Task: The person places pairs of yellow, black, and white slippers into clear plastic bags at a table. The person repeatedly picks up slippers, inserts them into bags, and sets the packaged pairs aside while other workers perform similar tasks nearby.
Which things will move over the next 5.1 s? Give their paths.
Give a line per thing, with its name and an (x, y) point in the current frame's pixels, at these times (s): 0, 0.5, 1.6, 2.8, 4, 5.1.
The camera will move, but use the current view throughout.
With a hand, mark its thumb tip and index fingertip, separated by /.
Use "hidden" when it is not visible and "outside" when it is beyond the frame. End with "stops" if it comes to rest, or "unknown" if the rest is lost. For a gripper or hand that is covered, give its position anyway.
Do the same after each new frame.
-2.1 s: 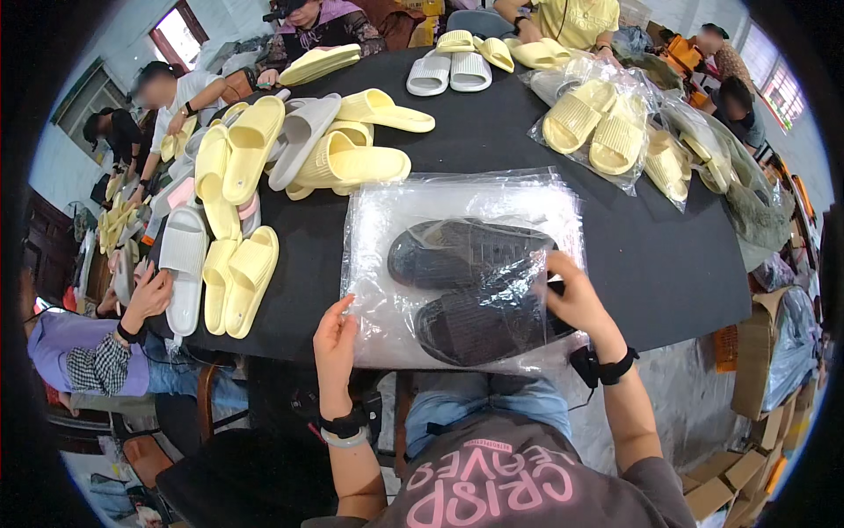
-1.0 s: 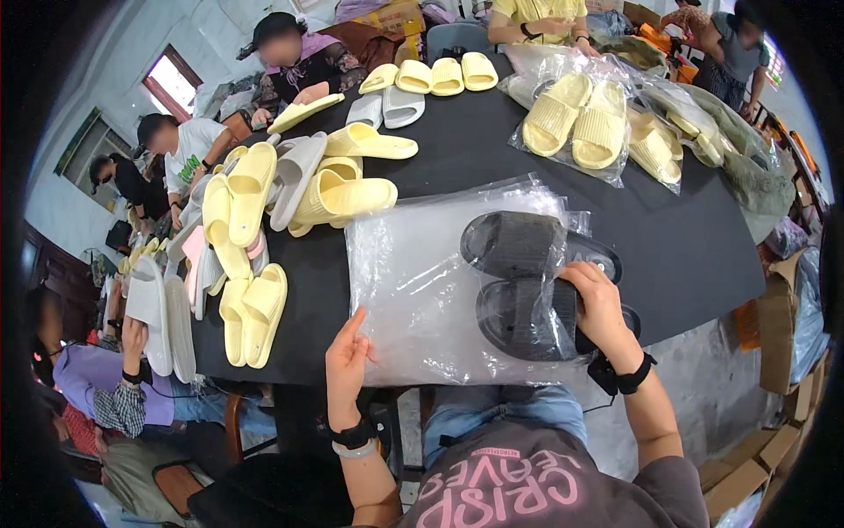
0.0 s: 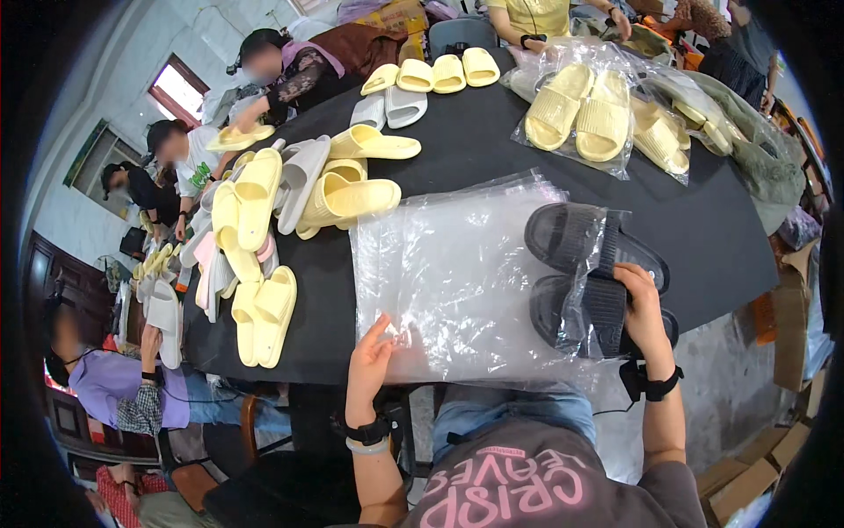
pair of black slippers: (596, 279) (567, 296) (553, 284) (600, 285) (500, 287) (285, 314)
clear plastic bag: (485, 290) (469, 294) (461, 294) (450, 283) (461, 286) (461, 286)
left hand: (389, 344)/(385, 318) (385, 346)/(373, 325) (377, 325)/(364, 303) (391, 326)/(376, 300) (452, 325)/(440, 289) (266, 312)/(273, 305)
right hand: (616, 292)/(612, 271) (595, 300)/(577, 282) (581, 282)/(559, 267) (644, 320)/(654, 292) (557, 314)/(569, 279) (555, 318)/(558, 294)

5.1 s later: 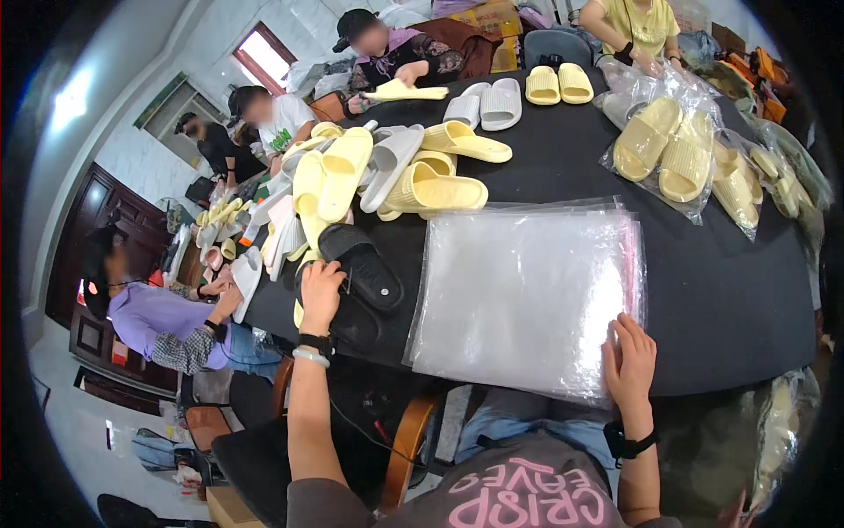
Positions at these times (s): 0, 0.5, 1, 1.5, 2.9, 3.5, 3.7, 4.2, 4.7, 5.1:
pair of black slippers: (353, 286) (346, 280) (329, 272) stops
pair of yellow slippers: (666, 147) (666, 147) (666, 147) (666, 147) (666, 147) (610, 227) (592, 267) (591, 270) (572, 251) (523, 287)
clear plastic bag: (666, 145) (666, 145) (666, 145) (666, 145) (666, 145) (624, 224) (608, 267) (601, 270) (560, 253) (525, 291)
left hand: (335, 281)/(343, 275) (404, 323)/(384, 294) (376, 302)/(361, 283) (390, 307)/(378, 288) (515, 346)/(499, 305) (524, 351)/(504, 306) (523, 353)/(503, 308) (521, 351)/(504, 306) (528, 348)/(508, 311) (529, 352)/(518, 315)
right hand: (610, 347)/(618, 324) (611, 347)/(618, 324) (611, 347)/(618, 326) (617, 347)/(626, 323) (696, 203)/(684, 191) (636, 331)/(613, 264) (569, 464)/(543, 436) (694, 255)/(683, 246) (643, 187)/(599, 150) (620, 261)/(598, 235)

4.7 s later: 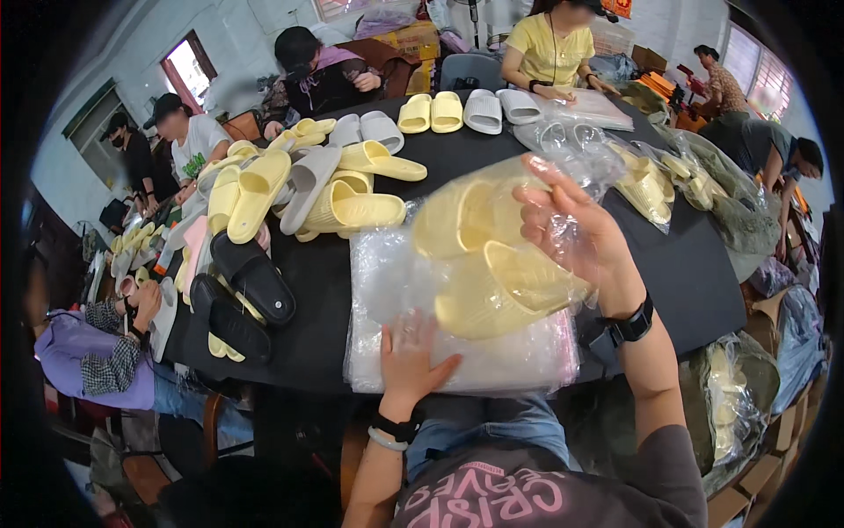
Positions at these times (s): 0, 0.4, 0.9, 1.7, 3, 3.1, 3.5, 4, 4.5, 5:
pair of yellow slippers: (494, 257) (446, 298) (452, 303) (461, 303) (450, 297) (450, 299) (495, 305) (632, 294) (416, 332) (448, 311)
clear plastic bag: (488, 257) (451, 300) (467, 306) (472, 316) (463, 305) (462, 305) (466, 315) (463, 307) (477, 296) (453, 308)
left hand: (458, 356)/(432, 323) (461, 360)/(443, 326) (411, 367)/(403, 337) (325, 365)/(315, 351) (391, 342)/(380, 314) (394, 343)/(381, 315) (398, 344)/(378, 316) (410, 343)/(372, 317) (403, 350)/(381, 323) (386, 345)/(375, 319)
right hand: (567, 190)/(524, 160) (544, 260)/(518, 240) (562, 346)/(543, 305) (576, 362)/(575, 362) (467, 327)/(455, 316) (466, 325)/(455, 316) (514, 331)/(506, 324) (646, 321)/(643, 299) (447, 362)/(439, 344) (509, 354)/(503, 326)

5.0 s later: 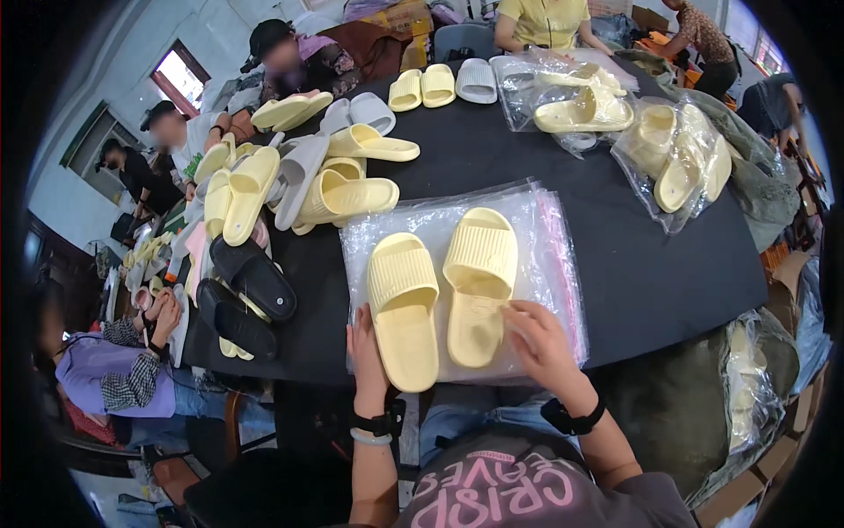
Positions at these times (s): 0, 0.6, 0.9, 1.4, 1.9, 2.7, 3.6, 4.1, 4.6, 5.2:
pair of yellow slippers: (442, 298) (445, 293) (456, 281) (426, 298) (420, 312) (346, 314) (187, 272) (198, 268) stops
left hand: (389, 332)/(376, 307) (453, 315)/(444, 287) (475, 301)/(465, 272) (449, 310)/(435, 287) (440, 323)/(425, 298) (352, 334)/(339, 319) (207, 249)/(186, 235) (184, 285)/(143, 242) (304, 329)/(258, 315) (274, 304)/(245, 289)
right hand: (512, 339)/(503, 310) (534, 339)/(529, 317) stops

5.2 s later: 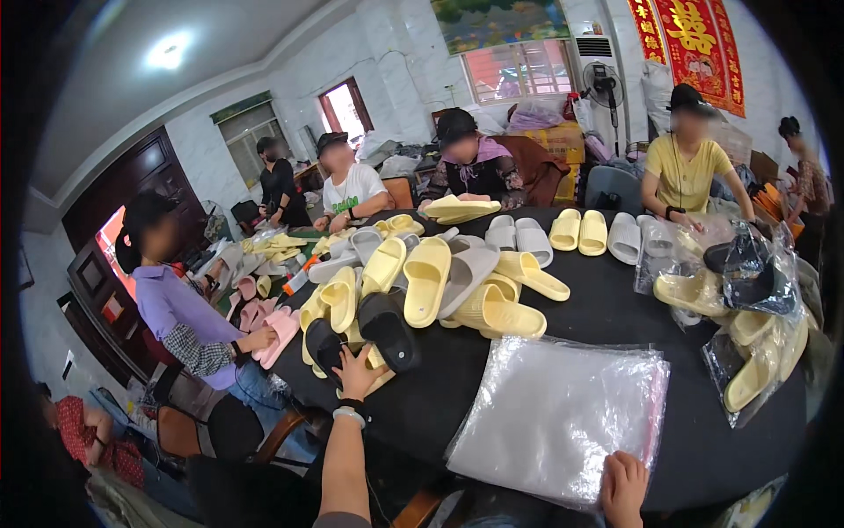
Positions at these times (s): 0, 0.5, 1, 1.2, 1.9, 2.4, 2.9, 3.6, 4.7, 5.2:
pair of yellow slippers: (752, 356) (752, 356) (752, 356) (752, 356) (752, 356) (766, 355) (774, 391) (579, 422) (572, 421) (569, 421)
clear plastic bag: (746, 362) (746, 362) (746, 362) (746, 362) (746, 362) (752, 355) (771, 403) (595, 427) (598, 428) (571, 432)
left hand: (391, 369)/(369, 343) (381, 363)/(361, 333) (476, 420)/(475, 384) (510, 444)/(505, 411) (568, 470)/(571, 436) (566, 470)/(567, 436) (574, 474)/(573, 438) (580, 478)/(578, 444) (478, 434)/(474, 409) (482, 425)/(480, 404)
right hand: (610, 473)/(615, 457) (609, 476)/(612, 460) (604, 477)/(609, 458) (595, 484)/(605, 458) (610, 480)/(631, 445) (762, 353)/(756, 349) (800, 363)/(788, 345) (637, 405)/(604, 398) (638, 486)/(621, 482) (595, 433)/(589, 407)

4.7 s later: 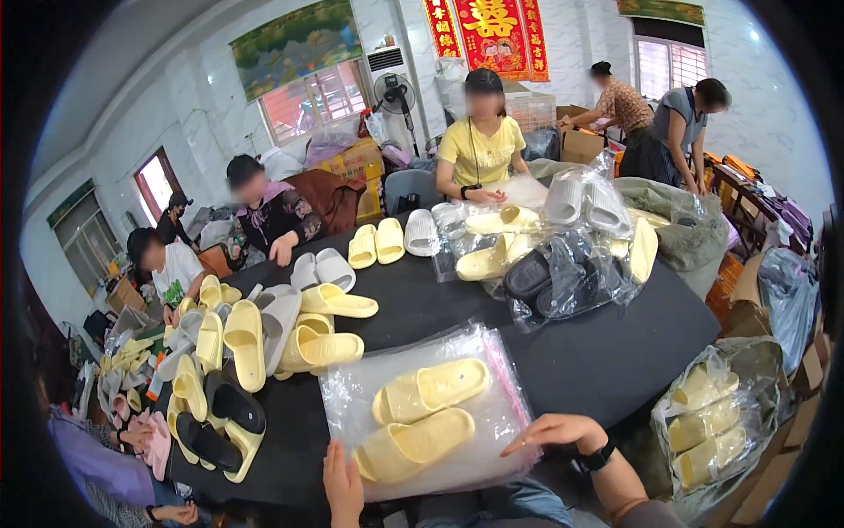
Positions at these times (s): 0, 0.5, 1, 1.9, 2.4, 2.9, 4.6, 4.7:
pair of yellow slippers: (422, 418) (419, 420) (407, 427) (510, 403) (514, 398) (488, 403) (467, 439) (466, 438)
left hand: (352, 463)/(338, 444) (353, 454)/(342, 437) (355, 452)/(341, 433) (340, 460)/(333, 450) (342, 468)/(331, 448) (389, 455)/(354, 436) (342, 405)/(329, 394) (343, 405)/(330, 394)
right hand: (527, 443)/(507, 447) (456, 418)/(435, 400) (414, 438)/(412, 426) (524, 401)/(514, 393) (528, 402)/(532, 394) (496, 407)/(499, 399) (470, 444)/(473, 430) (470, 444)/(472, 430)

